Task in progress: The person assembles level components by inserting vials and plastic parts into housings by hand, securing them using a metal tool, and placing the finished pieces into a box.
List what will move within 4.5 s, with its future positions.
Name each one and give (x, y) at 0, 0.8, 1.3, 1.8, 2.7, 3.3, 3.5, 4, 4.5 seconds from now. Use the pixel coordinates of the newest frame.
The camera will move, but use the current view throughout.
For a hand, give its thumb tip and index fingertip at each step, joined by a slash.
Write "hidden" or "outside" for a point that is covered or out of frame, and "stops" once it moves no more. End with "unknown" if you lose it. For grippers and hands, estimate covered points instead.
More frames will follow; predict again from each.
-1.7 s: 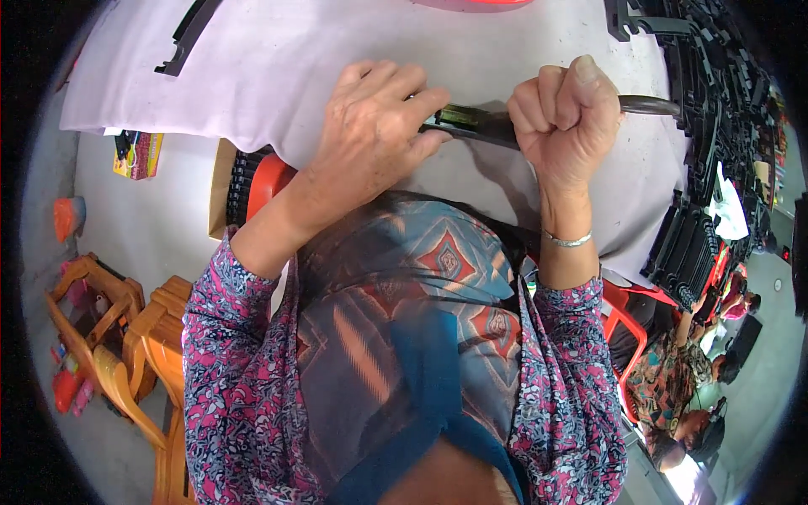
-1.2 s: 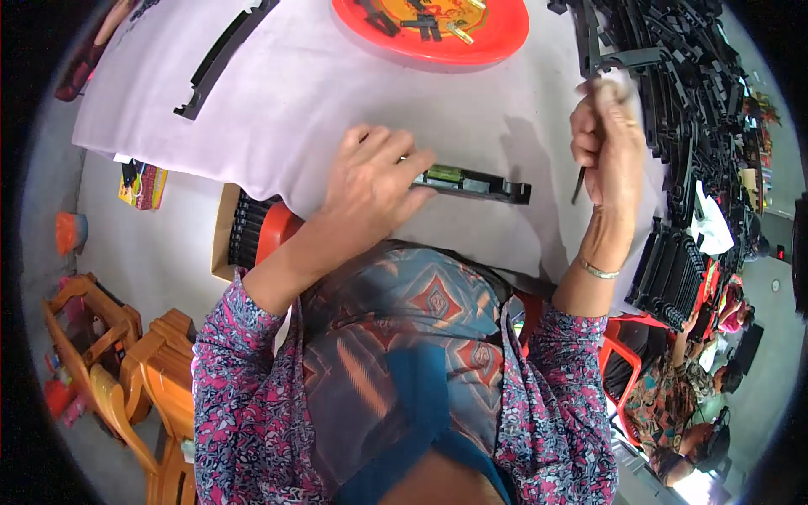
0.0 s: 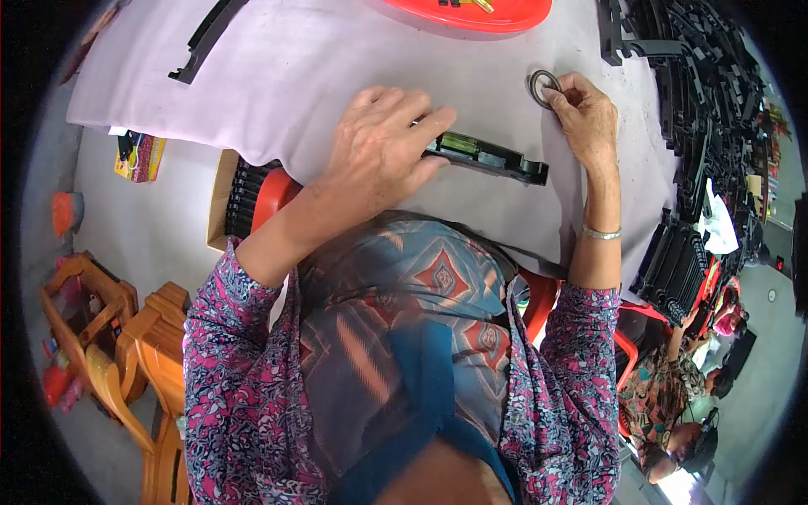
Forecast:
long black level housing with green vial: (452, 148) (448, 146) (447, 149) (443, 144) (443, 144) (454, 148) (456, 153) (457, 167) (455, 166)
small black plastic insert: hidden outside outside outside (451, 97) (503, 138) (490, 152) (477, 164) (472, 163)
left hand: (439, 159)/(448, 116) (439, 160)/(448, 124) (439, 163)/(447, 129) (445, 160)/(451, 118) (435, 89)/(437, 84) (437, 156)/(449, 112) (434, 172)/(443, 137) (445, 182)/(450, 152) (445, 182)/(452, 151)
right hand: (548, 91)/(554, 95) outside (454, 1)/outside (459, 1)/outside (471, 117)/(473, 91) (524, 139)/(525, 138) (512, 155)/(512, 153) (501, 160)/(502, 159) (497, 159)/(501, 160)

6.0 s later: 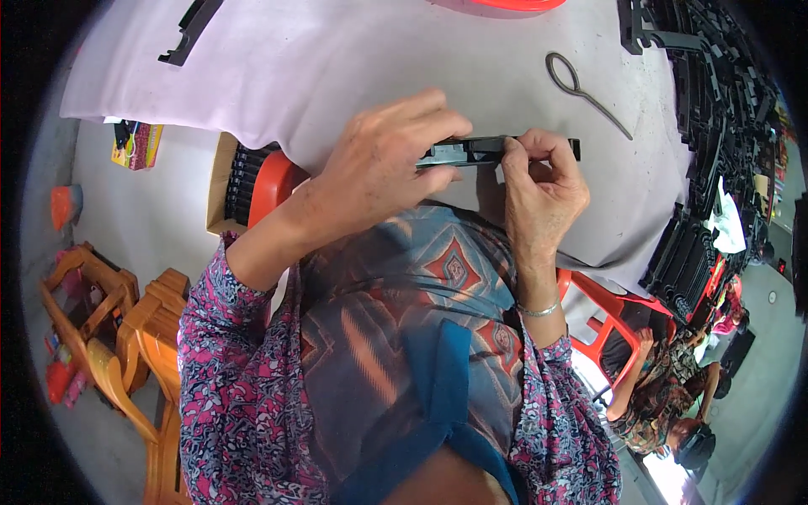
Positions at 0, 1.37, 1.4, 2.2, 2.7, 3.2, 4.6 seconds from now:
long black level housing with green vial: (467, 151) (474, 147) (473, 147) (474, 145) (472, 148) (475, 150) (484, 143)
left hand: (447, 169)/(459, 132) (438, 163)/(467, 148) (437, 163)/(466, 148) (436, 165)/(462, 147) (436, 168)/(466, 152) (437, 167)/(459, 154) (438, 165)/(481, 149)

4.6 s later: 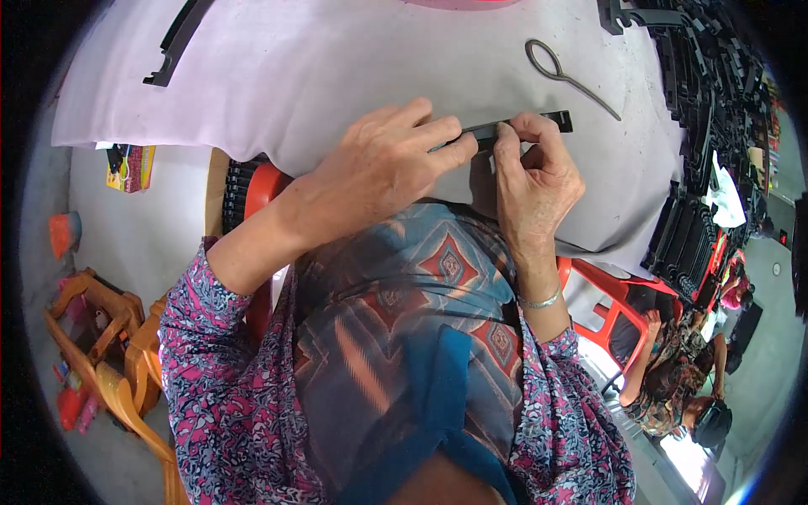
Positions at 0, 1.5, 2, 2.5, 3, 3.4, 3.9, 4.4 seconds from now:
metal rod tool with loop handle: (569, 80) (569, 80) (569, 80) (569, 80) (569, 80) (567, 79) (584, 82) (628, 119)
left hand: (426, 162)/(467, 141) (425, 161)/(461, 146) (426, 157)/(458, 142) (441, 160)/(466, 137) (458, 157)/(476, 141) (441, 152)/(461, 140) (453, 159)/(468, 141) (452, 157)/(474, 137)
right hand: (508, 131)/(514, 127) (479, 157)/(480, 143) (476, 155)/(477, 139) (477, 157)/(476, 137) (561, 109)/(559, 89) (574, 87)/(573, 73) (586, 93)/(586, 94) (694, 90)/(640, 110)

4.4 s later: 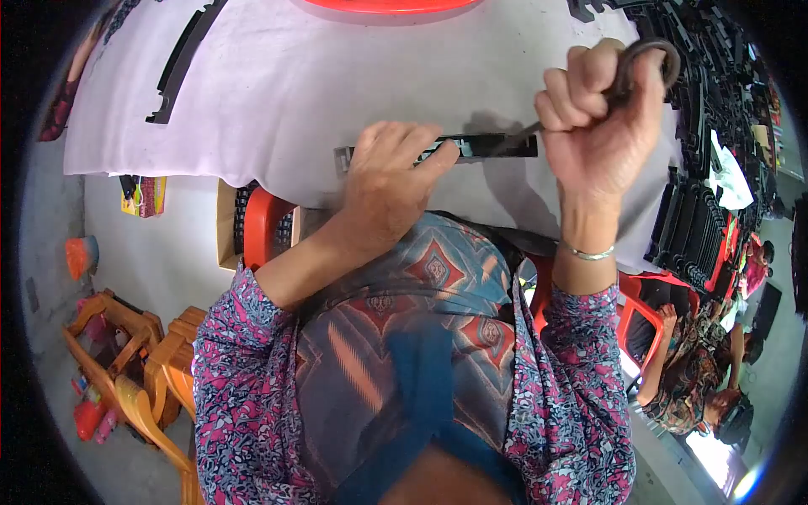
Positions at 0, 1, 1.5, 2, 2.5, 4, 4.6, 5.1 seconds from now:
metal rod tool with loop handle: (591, 104) (516, 108) (567, 106) (562, 112) (570, 116) (560, 114) (626, 128) (626, 129)
long black level housing with green vial: (439, 150) (440, 141) (439, 143) (436, 145) (436, 145) (436, 142) (440, 141) (440, 129)
left hand: (432, 167)/(449, 146) (430, 160)/(448, 143) (431, 159)/(447, 142) (427, 162)/(446, 144) (425, 158)/(444, 141) (426, 158)/(444, 141) (433, 157)/(453, 123) (427, 148)/(464, 137)
right hand: (656, 59)/(601, 92) (527, 69)/(495, 106) (600, 68)/(553, 116) (594, 78)/(543, 121) (593, 84)/(557, 125) (595, 82)/(541, 118) (659, 105)/(625, 130) (660, 107)/(631, 133)

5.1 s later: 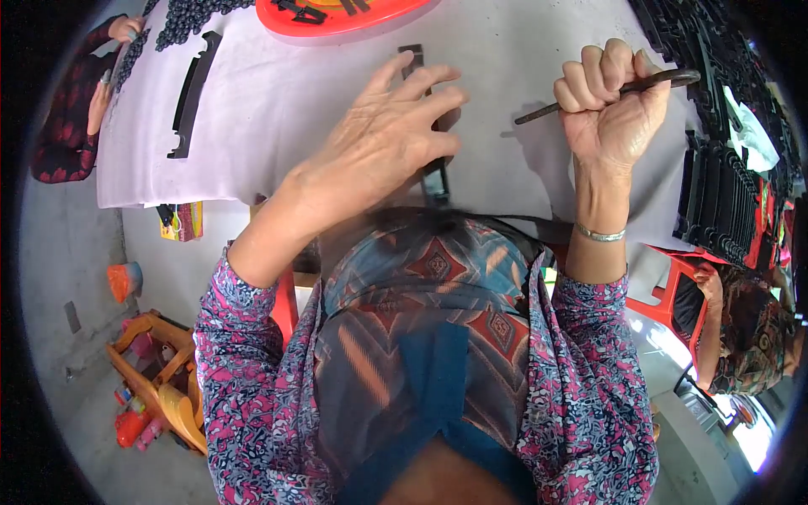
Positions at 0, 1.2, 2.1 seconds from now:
metal rod tool with loop handle: (615, 90) (569, 109) (566, 112)
long black level housing with green vial: (425, 126) (446, 161) (450, 160)
left hand: (417, 147)/(450, 130) (435, 187)/(444, 166) (437, 182)/(450, 164)
right hand: (645, 57)/(622, 93) (604, 61)/(568, 110) (595, 66)/(561, 115)

